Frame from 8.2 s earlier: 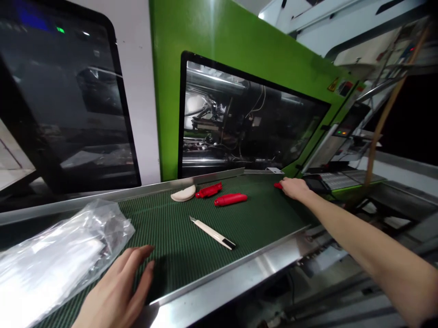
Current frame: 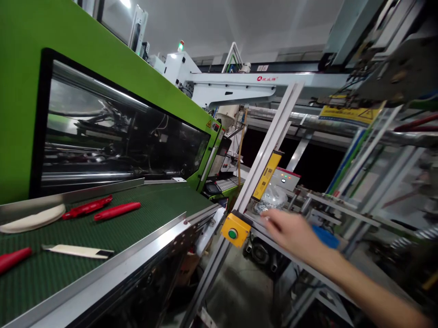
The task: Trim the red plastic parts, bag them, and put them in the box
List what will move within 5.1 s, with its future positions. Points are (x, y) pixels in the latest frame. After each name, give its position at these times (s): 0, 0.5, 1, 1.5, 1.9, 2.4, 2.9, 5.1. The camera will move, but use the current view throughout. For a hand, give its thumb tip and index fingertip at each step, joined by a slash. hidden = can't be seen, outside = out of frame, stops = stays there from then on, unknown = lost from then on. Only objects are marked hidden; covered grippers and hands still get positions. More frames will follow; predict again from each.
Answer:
red plastic handle shell: (12, 260) outside outside outside hidden hidden hidden hidden
white utility knife: (79, 251) (79, 251) (79, 251) (64, 276) (52, 266) hidden hidden hidden
right hand: (265, 219)/(264, 222) (231, 246)/(227, 246) (110, 263)/(109, 261) (84, 273)/(73, 270) (71, 281)/(54, 263) unknown

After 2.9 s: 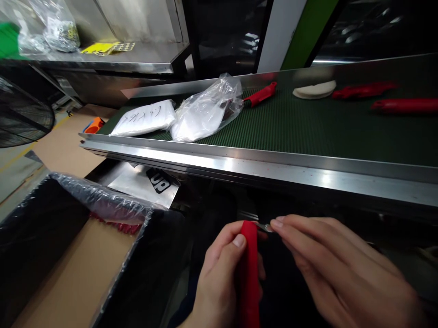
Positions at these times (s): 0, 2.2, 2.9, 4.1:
red plastic handle shell: (249, 273) (235, 251) (244, 279) (247, 290)
white utility knife: (274, 229) hidden (306, 243) (308, 252)
left hand: (241, 233)/(258, 234) (238, 210)/(248, 210) (269, 253)/(260, 248) (258, 245)/(276, 262)

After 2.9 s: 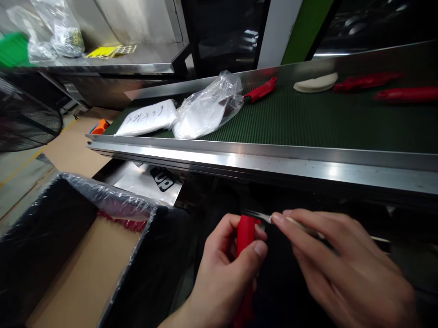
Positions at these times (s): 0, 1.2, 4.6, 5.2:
red plastic handle shell: (245, 264) (246, 272) (276, 121) (276, 121)
red plastic handle shell: (260, 91) (260, 91) (279, 217) (239, 262)
white utility knife: (305, 229) (304, 235) (344, 258) (272, 221)
left hand: (269, 239)/(260, 237) (257, 232)/(275, 247) (261, 222)/(261, 190) (242, 227)/(248, 224)
right hand: (301, 238)/(278, 220) (306, 246)/(282, 233) (297, 240)/(294, 227) (277, 231)/(260, 212)

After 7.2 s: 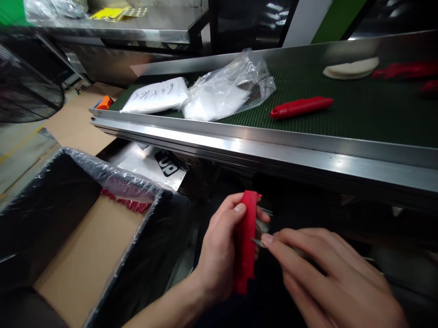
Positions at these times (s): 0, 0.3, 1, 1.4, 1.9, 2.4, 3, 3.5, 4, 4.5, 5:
red plastic handle shell: (245, 241) (245, 231) (252, 250) (258, 257) (267, 265) (260, 268) (254, 284) (255, 295) (252, 300) (236, 223) (233, 218)
white utility knife: (284, 250) (288, 263) (318, 222) (320, 225) (319, 204) (319, 235) (323, 239) (347, 236) (362, 241) (288, 278) (269, 267)
left hand: (244, 203)/(259, 202) (243, 194)/(257, 193) (281, 231)/(264, 221) (285, 235)/(272, 225) (294, 262)/(276, 247) (277, 245)/(283, 249) (262, 239)/(290, 255) (262, 244)/(296, 272) (272, 267)/(304, 303) (228, 184)/(248, 181) (223, 180)/(244, 176)
right hand: (292, 264)/(266, 246) (291, 272)/(263, 257) (316, 238)/(295, 219) (316, 239)/(292, 219) (324, 228)/(309, 208) (316, 252)/(293, 229) (334, 256)/(314, 242) (329, 253)/(299, 246) (345, 245)/(340, 238) (292, 290)/(266, 275) (273, 276)/(248, 267)

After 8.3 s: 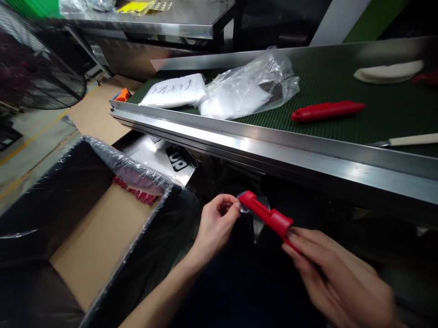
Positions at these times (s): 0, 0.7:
red plastic handle shell: (268, 216) (252, 208)
small clear plastic bag: (243, 203) (234, 197)
left hand: (240, 202)/(239, 205) (237, 215)/(241, 215)
right hand: (297, 255)/(290, 245) (273, 236)/(272, 228)

